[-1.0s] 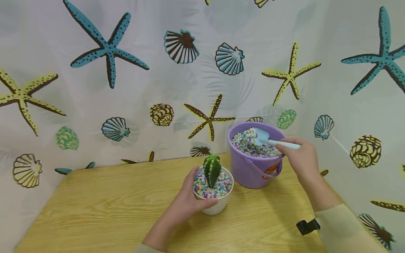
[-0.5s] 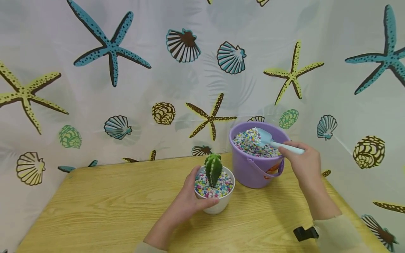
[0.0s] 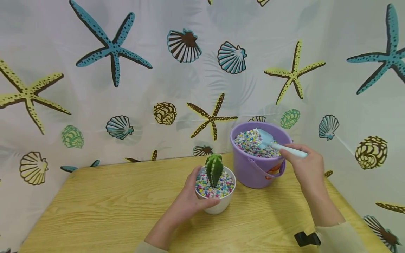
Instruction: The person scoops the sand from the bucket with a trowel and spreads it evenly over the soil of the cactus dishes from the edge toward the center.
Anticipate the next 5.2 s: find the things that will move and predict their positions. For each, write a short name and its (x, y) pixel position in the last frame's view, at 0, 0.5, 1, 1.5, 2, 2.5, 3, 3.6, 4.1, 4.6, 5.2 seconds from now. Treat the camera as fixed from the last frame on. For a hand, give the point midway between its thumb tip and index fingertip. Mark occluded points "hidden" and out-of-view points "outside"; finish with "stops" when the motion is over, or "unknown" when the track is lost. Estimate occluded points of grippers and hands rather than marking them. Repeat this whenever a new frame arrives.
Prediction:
light blue trowel: (272, 144) (273, 145) (274, 146) (272, 150) (267, 157) (258, 164) (248, 169) (243, 173) (240, 175) stops
white pot with cactus: (215, 189) (215, 189) (215, 189) (215, 189) (215, 189) (213, 186) (208, 184) stops
right hand: (264, 145) (265, 147) (267, 147) (266, 151) (262, 157) (255, 162) (245, 166) (238, 170) (237, 171) stops

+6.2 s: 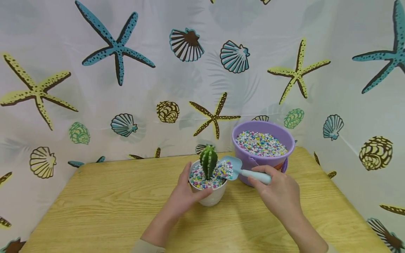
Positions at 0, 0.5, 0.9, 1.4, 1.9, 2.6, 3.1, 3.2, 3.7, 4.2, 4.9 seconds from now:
white pot with cactus: (208, 181) (210, 181) (212, 182) (213, 183) (213, 183) (216, 184) stops
left hand: (191, 170) (193, 170) (194, 170) (196, 170) (197, 169) (199, 171) stops

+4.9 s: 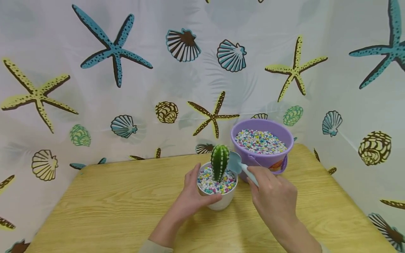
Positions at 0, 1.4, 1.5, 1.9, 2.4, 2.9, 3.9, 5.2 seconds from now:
light blue trowel: (241, 166) (261, 151) (265, 147) (276, 138) (280, 135) (282, 132) (281, 134) (268, 141)
right hand: (234, 168) (256, 156) (260, 153) (268, 142) (270, 138) (270, 135) (267, 135) (257, 141)

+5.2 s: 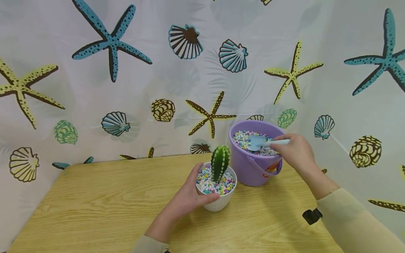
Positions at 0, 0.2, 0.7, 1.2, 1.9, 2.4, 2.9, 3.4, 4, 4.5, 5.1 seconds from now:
light blue trowel: (265, 143) (264, 143) (261, 141) (262, 139) (268, 141) (270, 142) (271, 142) (271, 145) (270, 148) (266, 153) (258, 160)
right hand: (254, 142) (252, 142) (250, 140) (252, 140) (260, 141) (262, 143) (263, 143) (264, 145) (264, 148) (261, 152) (255, 157)

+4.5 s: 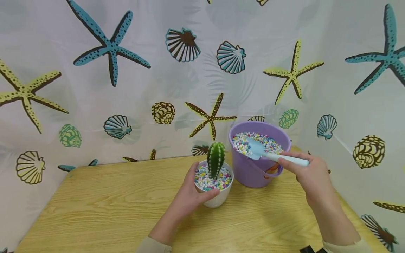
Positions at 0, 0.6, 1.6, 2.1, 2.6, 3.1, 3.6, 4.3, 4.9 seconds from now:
light blue trowel: (265, 154) (258, 161) (247, 169) (244, 172) (241, 173) (241, 172) stops
left hand: (198, 169) (195, 168) (193, 167) (193, 167) (192, 167) (192, 167) (193, 167) (192, 169) (188, 170)
right hand: (260, 153) (254, 159) (244, 165) (240, 168) (238, 169) (237, 169) stops

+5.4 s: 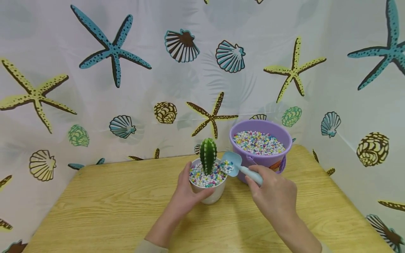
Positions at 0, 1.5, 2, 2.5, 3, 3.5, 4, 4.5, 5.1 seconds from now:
light blue trowel: (239, 167) (237, 168) (237, 169) (237, 168) (237, 168) (241, 165) (245, 162) (251, 156) (265, 145)
right hand: (233, 169) (229, 170) (228, 170) (228, 169) (228, 170) (233, 167) (237, 166) (243, 160) (258, 150)

